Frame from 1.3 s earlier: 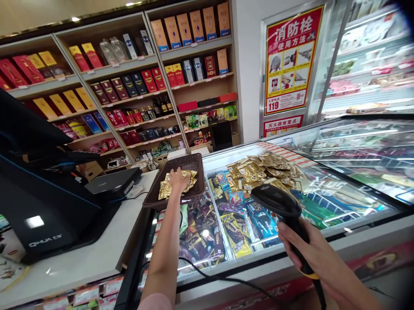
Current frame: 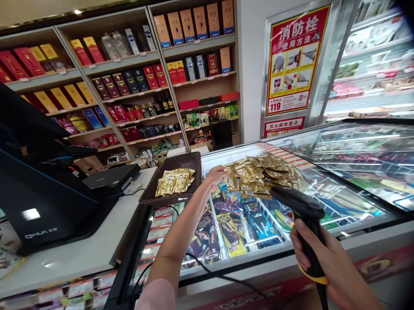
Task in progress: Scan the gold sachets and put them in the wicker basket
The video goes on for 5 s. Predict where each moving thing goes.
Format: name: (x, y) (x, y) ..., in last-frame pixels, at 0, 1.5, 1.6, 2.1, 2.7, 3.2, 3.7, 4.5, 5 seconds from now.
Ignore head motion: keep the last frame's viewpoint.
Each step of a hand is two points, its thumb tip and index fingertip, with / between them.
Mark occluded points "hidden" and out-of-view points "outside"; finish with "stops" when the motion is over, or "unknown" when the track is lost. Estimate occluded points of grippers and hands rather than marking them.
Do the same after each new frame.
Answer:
black handheld barcode scanner: (306, 217) (270, 207) (274, 209) (313, 213) (304, 213) (266, 181) (234, 160) (236, 166) (240, 164)
gold sachet: hidden (200, 163) (189, 162) hidden hidden hidden hidden hidden hidden
gold sachet: hidden hidden hidden hidden (228, 162) (225, 146) (204, 157) (207, 158) (196, 160)
right hand: (291, 222)/(295, 232) (259, 216)/(261, 222) (262, 218)/(265, 226) (301, 219)/(303, 231) (295, 219)/(295, 229) (258, 189)/(261, 194) (229, 166)/(232, 171) (231, 172)/(232, 177) (237, 169)/(240, 177)

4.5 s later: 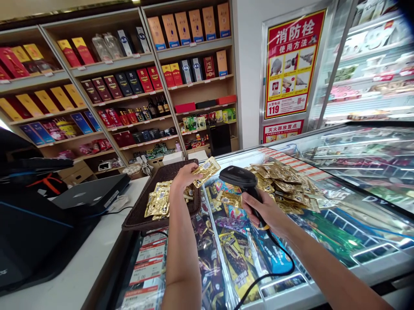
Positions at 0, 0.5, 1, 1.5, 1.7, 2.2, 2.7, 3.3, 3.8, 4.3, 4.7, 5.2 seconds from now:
black handheld barcode scanner: (246, 184) (252, 182) (259, 176) (262, 176) (262, 176) (244, 194) (243, 189) (243, 189) (243, 189) (247, 186) (281, 170) (275, 170)
gold sachet: (207, 170) (194, 171) hidden hidden hidden hidden hidden hidden hidden hidden hidden hidden
gold sachet: hidden hidden hidden (229, 195) (222, 185) (208, 156) (208, 157) (210, 159) (210, 159) (177, 171) hidden hidden
left hand: (203, 176)/(200, 174) (191, 178)/(191, 173) (210, 179)/(208, 170) (222, 204)/(224, 188) (216, 192)/(217, 183) (205, 159)/(204, 160) (205, 160)/(205, 161) (206, 160)/(206, 162) (207, 161)/(207, 162) (182, 169)/(171, 164) (213, 164)/(210, 159) (254, 194)/(243, 181)
right hand: (241, 194)/(242, 197) (249, 189)/(252, 197) (256, 183)/(256, 190) (258, 179)/(258, 187) (258, 180)/(258, 190) (244, 208)/(246, 208) (239, 204)/(239, 199) (240, 205)/(237, 198) (240, 205)/(237, 199) (244, 199)/(246, 200) (289, 173)/(270, 178) (283, 170)/(271, 180)

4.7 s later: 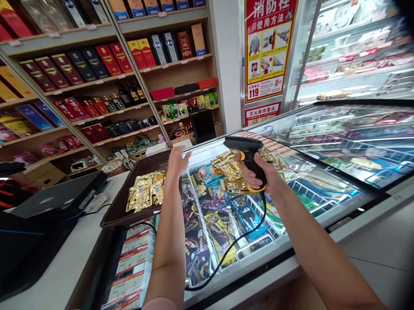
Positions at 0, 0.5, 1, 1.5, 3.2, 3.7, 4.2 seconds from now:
black handheld barcode scanner: (248, 152) (245, 153) (243, 154) (223, 169) (242, 156) (247, 152) (241, 157)
gold sachet: hidden (228, 168) (211, 155) (192, 161) hidden hidden hidden
left hand: (191, 153)/(188, 148) (233, 177)/(222, 166) (209, 161)/(210, 161) (191, 163)/(190, 164) (180, 157)/(179, 153) unknown
right hand: (254, 154)/(240, 161) (251, 152)/(242, 162) (239, 156)/(239, 163) (221, 179)/(222, 180) (240, 158)/(236, 165) (246, 150)/(239, 157) (239, 158)/(236, 166)

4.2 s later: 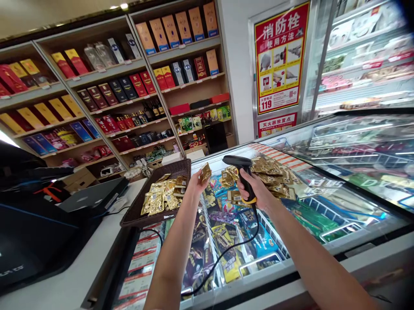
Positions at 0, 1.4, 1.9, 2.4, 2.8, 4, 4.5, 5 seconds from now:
black handheld barcode scanner: (243, 170) (233, 179) (249, 164) (255, 162) (250, 165) (233, 180) (236, 177) (235, 176)
gold sachet: hidden hidden hidden (226, 176) (215, 178) (210, 177) (207, 174) hidden
right hand: (241, 171)/(239, 179) (229, 183)/(234, 188) (250, 166)/(243, 171) (257, 160)/(247, 168) (250, 164)/(243, 172) (230, 189)/(236, 190) (234, 179)/(239, 191) (233, 179)/(238, 189)

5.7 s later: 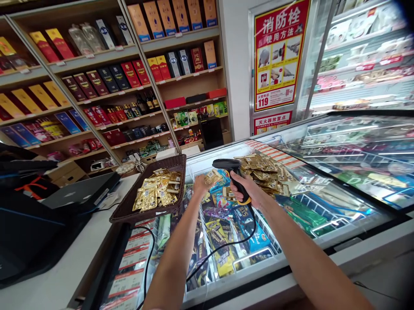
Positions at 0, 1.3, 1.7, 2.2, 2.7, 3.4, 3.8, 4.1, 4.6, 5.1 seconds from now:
black handheld barcode scanner: (233, 171) (229, 174) (230, 174) (243, 165) (239, 167) (228, 175) (223, 181) (223, 181) (223, 181) (237, 171)
gold sachet: (211, 179) (198, 169) hidden hidden hidden hidden hidden hidden hidden hidden
gold sachet: hidden hidden hidden hidden (222, 184) (198, 164) (197, 163) (196, 162) (189, 166) hidden
left hand: (215, 184)/(207, 181) (204, 171)/(200, 167) unknown
right hand: (231, 173)/(233, 182) (227, 180)/(232, 187) (228, 179)/(230, 186) (244, 166)/(238, 174) (239, 168)/(238, 180) (225, 182)/(228, 186) (220, 192)/(225, 193) (220, 193)/(224, 193) (221, 190)/(224, 193) (239, 174)/(234, 181)

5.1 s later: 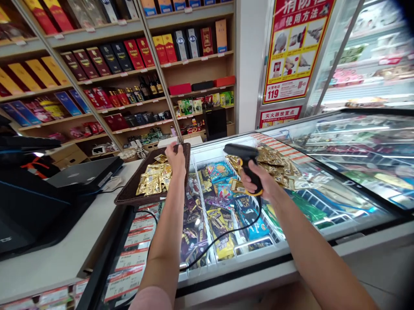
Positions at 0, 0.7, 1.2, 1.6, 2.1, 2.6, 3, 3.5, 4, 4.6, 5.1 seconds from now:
black handheld barcode scanner: (246, 160) (254, 156) (232, 167) (229, 171) (229, 171) (230, 170) (273, 153) (267, 153) (256, 157) (233, 171) (232, 171)
gold sachet: hidden (227, 177) (200, 154) (202, 155) (202, 156) (160, 159) hidden hidden hidden hidden hidden
gold sachet: hidden hidden hidden hidden hidden hidden hidden (244, 188) (230, 171) (203, 155) (204, 155)
left hand: (181, 145)/(177, 143) (227, 184)/(224, 174) (196, 151)/(196, 157) (198, 151)/(198, 158) (198, 152)/(198, 158) (171, 153)/(165, 153) (226, 165)/(227, 165) (249, 194)/(242, 187) (232, 175)/(228, 174) (198, 152)/(200, 156) (198, 152)/(201, 157)
right hand: (250, 163)/(242, 170) (261, 157)/(246, 164) (230, 175)/(232, 179) (228, 181)/(231, 184) (227, 181)/(230, 184) (228, 180)/(230, 184) (279, 155)/(256, 160) (277, 155)/(253, 160) (263, 158)/(245, 163) (232, 179)/(234, 185) (232, 179)/(235, 184)

